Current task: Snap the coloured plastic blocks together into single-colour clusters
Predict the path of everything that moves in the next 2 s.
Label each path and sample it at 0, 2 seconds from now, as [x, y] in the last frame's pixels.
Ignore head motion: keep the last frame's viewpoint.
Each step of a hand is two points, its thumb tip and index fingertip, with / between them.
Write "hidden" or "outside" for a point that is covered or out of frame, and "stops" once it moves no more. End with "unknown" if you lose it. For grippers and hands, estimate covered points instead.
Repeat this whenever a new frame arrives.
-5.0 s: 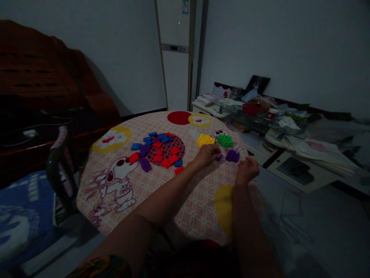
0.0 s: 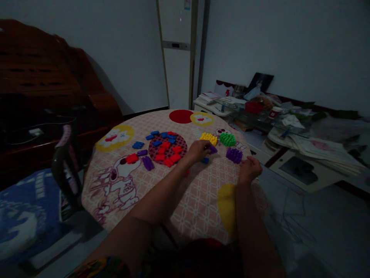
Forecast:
left hand: [208, 152]/[212, 150] [151, 160]/[148, 160]

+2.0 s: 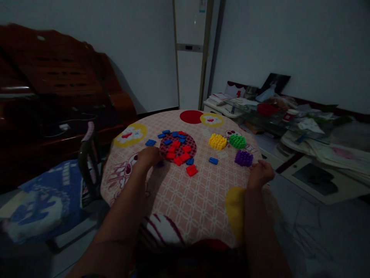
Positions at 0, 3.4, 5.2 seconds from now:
left hand: [162, 158]/[159, 157] [158, 148]/[161, 145] [238, 167]/[241, 156]

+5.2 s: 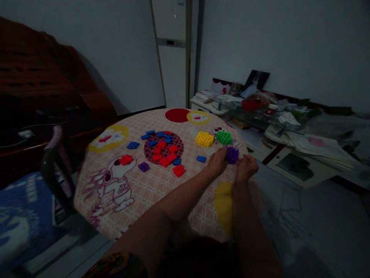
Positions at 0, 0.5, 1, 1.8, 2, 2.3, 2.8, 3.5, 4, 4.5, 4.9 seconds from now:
purple plastic block: [144, 167] [144, 167] [177, 160] [223, 151] [223, 151] hidden hidden hidden hidden hidden hidden
left hand: [225, 163]/[228, 152] [176, 149]/[177, 145] [153, 160]/[152, 156] [224, 148]/[222, 152] [223, 147]/[222, 152] [217, 156]/[218, 156] [223, 193]/[224, 193] [222, 191]/[224, 191] [223, 203]/[220, 202] stops

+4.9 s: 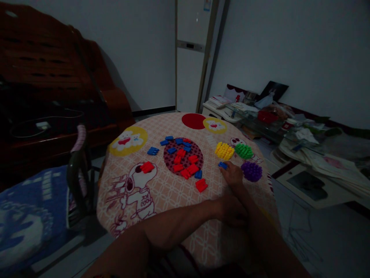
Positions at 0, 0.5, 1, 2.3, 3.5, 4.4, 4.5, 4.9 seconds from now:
blue plastic block: [198, 175] [198, 175] hidden [215, 160] [219, 167] stops
blue plastic block: [179, 141] [179, 141] [179, 141] [179, 141] hidden [216, 163] stops
left hand: [245, 226]/[240, 222] [246, 227]/[239, 223] [219, 179]/[219, 179] [214, 162]/[214, 161] [179, 147]/[179, 140] [218, 166]/[217, 162] [216, 171]/[216, 165] [215, 172]/[217, 164]

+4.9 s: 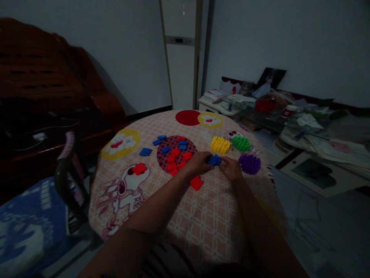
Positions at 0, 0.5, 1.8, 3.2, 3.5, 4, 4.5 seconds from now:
blue plastic block: [183, 143] [183, 143] [197, 139] [233, 158] [227, 161] stops
left hand: [212, 167]/[213, 159] [217, 169]/[219, 160] [194, 143]/[194, 141] [215, 158]/[217, 149] [218, 171]/[220, 157] [216, 168]/[220, 158] [194, 148]/[197, 142]
right hand: [221, 166]/[217, 160] [222, 166]/[219, 159] [230, 161]/[228, 155] [228, 161]/[231, 158] [226, 164]/[227, 161] [223, 167]/[226, 162] [227, 161]/[229, 157]

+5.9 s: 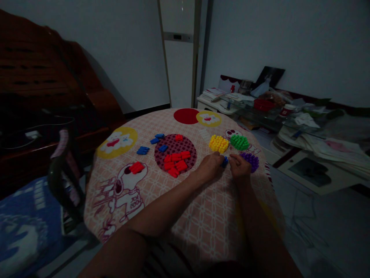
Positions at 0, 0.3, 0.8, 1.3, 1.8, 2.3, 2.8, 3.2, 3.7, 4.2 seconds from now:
blue plastic block: [160, 136] [160, 136] [161, 137] [162, 138] [201, 140] [209, 156] [213, 160] [214, 163] hidden hidden
blue plastic block: [154, 141] [154, 141] [154, 141] [154, 141] [154, 141] [154, 141] [154, 141] [154, 141] [178, 144] [200, 147]
left hand: [221, 167]/[222, 165] [219, 167]/[222, 161] [170, 138]/[167, 128] [164, 143]/[164, 139] [198, 145]/[199, 136] [210, 166]/[210, 158] [212, 171]/[212, 162] [208, 167]/[210, 157] [161, 145]/[157, 144] [198, 146]/[201, 142]

